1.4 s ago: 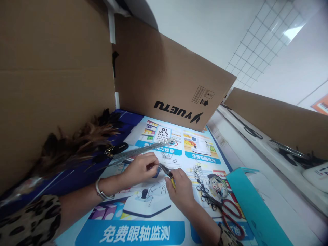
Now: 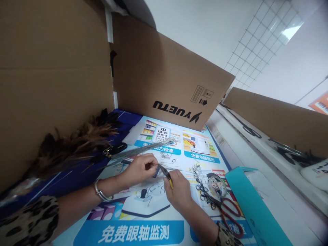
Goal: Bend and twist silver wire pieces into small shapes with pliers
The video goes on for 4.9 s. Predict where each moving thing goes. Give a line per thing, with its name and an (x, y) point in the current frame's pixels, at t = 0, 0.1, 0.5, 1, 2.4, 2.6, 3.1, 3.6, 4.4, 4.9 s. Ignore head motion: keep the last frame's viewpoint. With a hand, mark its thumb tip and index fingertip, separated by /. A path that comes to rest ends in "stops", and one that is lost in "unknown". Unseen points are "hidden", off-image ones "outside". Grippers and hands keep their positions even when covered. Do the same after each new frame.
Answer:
right hand: (167, 179)/(168, 179) (167, 179)/(168, 179) (167, 178)/(168, 177) (167, 178)/(168, 176) (172, 174)/(173, 172) (171, 175)/(173, 172) (170, 176)/(173, 175) (170, 176)/(172, 174) (169, 176)/(171, 176) (169, 177)/(170, 177)

